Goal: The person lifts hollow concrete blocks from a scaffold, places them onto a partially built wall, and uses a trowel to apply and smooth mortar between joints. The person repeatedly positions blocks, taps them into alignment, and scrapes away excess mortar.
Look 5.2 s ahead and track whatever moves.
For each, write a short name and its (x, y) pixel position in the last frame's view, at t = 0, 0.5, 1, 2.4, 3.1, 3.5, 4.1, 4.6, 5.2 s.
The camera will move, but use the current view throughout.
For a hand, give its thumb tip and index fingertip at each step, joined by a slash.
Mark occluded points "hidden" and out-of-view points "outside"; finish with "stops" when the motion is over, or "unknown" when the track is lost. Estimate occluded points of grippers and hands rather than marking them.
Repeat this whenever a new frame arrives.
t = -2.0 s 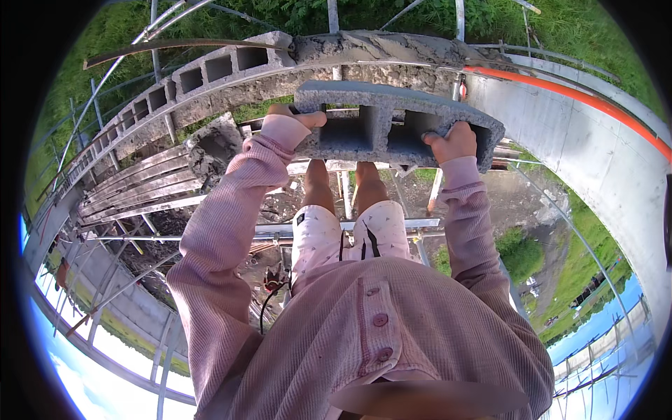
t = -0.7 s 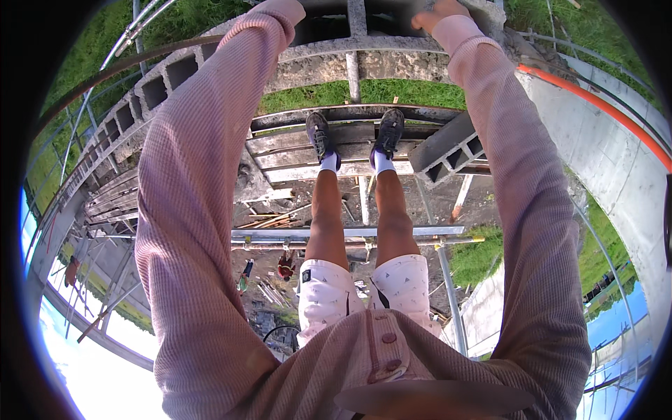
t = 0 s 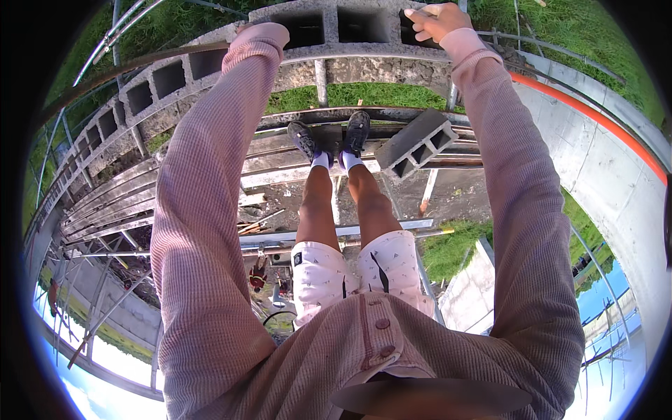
left hand: (262, 43)/(258, 43) (279, 40)/(265, 37) (301, 39)/(293, 62) (300, 40)/(294, 61) (296, 41)/(290, 59) (299, 45)/(291, 62) (294, 42)/(293, 49) (301, 43)/(297, 53) (293, 48)/(294, 53)
right hand: (405, 17)/(419, 21) (432, 27)/(419, 3) (434, 26)/(405, 3) (436, 20)/(406, 4) (435, 20)/(404, 2) (429, 21)/(397, 3) (420, 22)/outside (433, 20)/(405, 5) (429, 18)/(406, 5)

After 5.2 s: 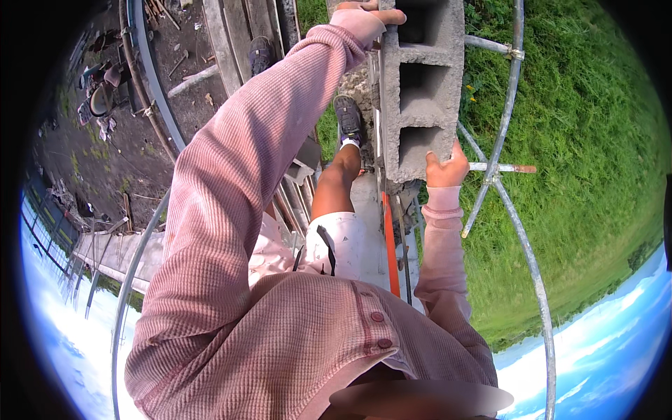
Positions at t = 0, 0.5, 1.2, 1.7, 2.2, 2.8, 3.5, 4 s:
left hand: (396, 12)/(386, 12) (399, 13)/(392, 18) (408, 19)/(391, 19) (403, 21)/(383, 15) (406, 35)/(378, 6) (408, 29)/(399, 20) (405, 33)/(394, 19) (405, 43)/(373, 13)
right hand: (432, 150)/(444, 128) (400, 143)/(415, 136) (432, 146)/(447, 127) (430, 142)/(446, 124) (430, 138)/(446, 124) (401, 206)/(413, 202) (428, 138)/(448, 119) (428, 141)/(445, 120)

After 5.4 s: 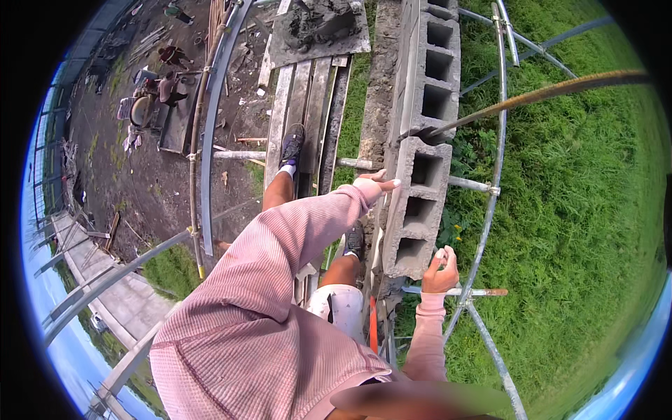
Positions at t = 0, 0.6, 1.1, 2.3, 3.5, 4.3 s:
steel trowel with gray handle: (334, 21) (301, 17) (295, 13) (380, 219) (407, 264) (411, 285)
left hand: (394, 179)/(387, 173) (231, 261)/(235, 264) (222, 194)/(226, 194) (191, 140)/(196, 146) (283, 96)/(283, 101) (312, 83)/(304, 94)
right hand: (430, 249)/(439, 242) outside (318, 50)/(333, 43) (360, 231)/(369, 245) (361, 273)/(374, 281) (359, 302)/(357, 287)

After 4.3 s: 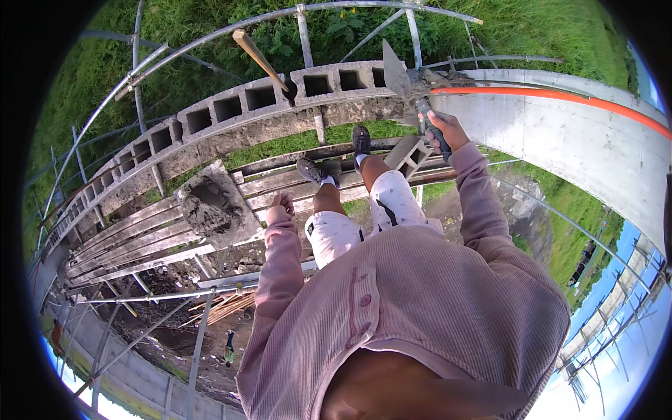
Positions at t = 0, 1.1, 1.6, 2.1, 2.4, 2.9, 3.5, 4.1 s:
steel trowel with gray handle: (408, 90) (392, 60) (330, 66) (301, 60) (343, 44) (380, 87) (387, 158) (339, 156)
left hand: (274, 190)/(284, 193) (306, 122)/(310, 129) (313, 131)/(316, 132) (315, 167)/(319, 164) (287, 174)/(292, 171) (282, 136)/(283, 138) (289, 76)/(281, 73) (327, 165)/(319, 175)
right hand: (430, 115)/(420, 117) (403, 57)/(404, 57) (334, 63)/(340, 61) (315, 51)/(307, 54) (390, 57)/(370, 47) (385, 123)/(393, 107) (380, 186)/(383, 185) (320, 182)/(316, 179)

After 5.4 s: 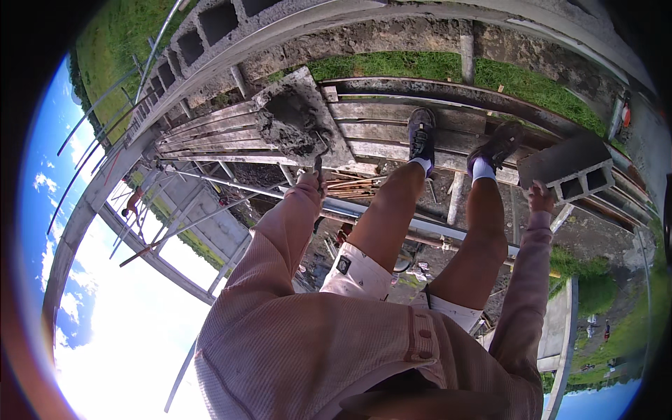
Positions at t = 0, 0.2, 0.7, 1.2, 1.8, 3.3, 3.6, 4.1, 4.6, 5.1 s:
dark gray hollow concrete block: (567, 170) (567, 170) (569, 172) (565, 171) (564, 171) (649, 148) (644, 142) (647, 145) (661, 158) (658, 157)
steel trowel with gray handle: (315, 152) (301, 147) (303, 126) hidden hidden hidden hidden hidden hidden hidden
left hand: (319, 175)/(314, 177) (300, 160)/(297, 161) (306, 142)/(305, 142) (392, 96)/(396, 94) (584, 150)/(591, 135) (537, 134)/(525, 131) (533, 135)/(521, 131) (558, 140)/(547, 127) (577, 163)/(563, 151) (566, 158)/(553, 154)
right hand: (532, 183)/(533, 177) (539, 186)/(545, 191) (535, 180)/(547, 189) (521, 183)/(514, 202) (511, 168)/(498, 171) unknown

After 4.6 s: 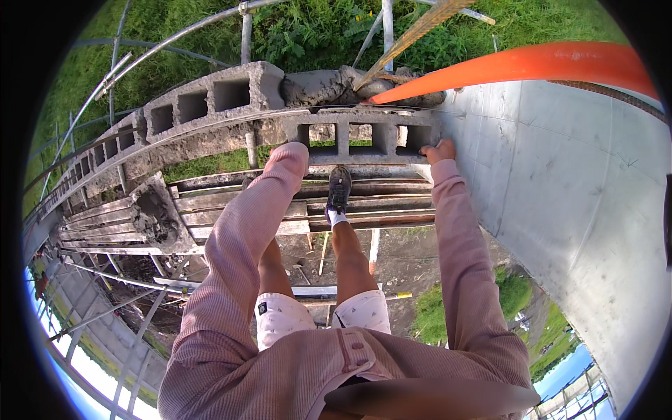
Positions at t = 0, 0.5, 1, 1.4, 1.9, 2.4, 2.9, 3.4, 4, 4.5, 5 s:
dark gray hollow concrete block: (362, 135) (363, 138) (363, 140) (363, 139) (362, 139) (336, 171) (227, 200) (208, 202) (217, 191) (216, 196) (209, 199)
steel trowel with gray handle: hidden hidden hidden hidden hidden (151, 230) (151, 230) (151, 230) (153, 231) (173, 217) (171, 216)
left hand: (287, 187)/(286, 186) (287, 189)/(284, 192) (287, 188)/(283, 191) (288, 188)/(283, 190) (287, 185)/(281, 187) (278, 216)/(275, 219) (226, 237)/(228, 238) (223, 227)/(225, 228) (226, 222)/(230, 225) (241, 232)/(241, 231) (220, 226)/(225, 232)
right hand: (420, 150)/(431, 150) (420, 153)/(430, 152) (419, 153)/(429, 153) (420, 152)/(430, 153) (419, 153)/(430, 153) (383, 177)/(390, 170) (243, 172)/(249, 163) (188, 178)/(183, 156) (149, 220)/(158, 228) (182, 208)/(192, 207) (188, 210)/(187, 202)

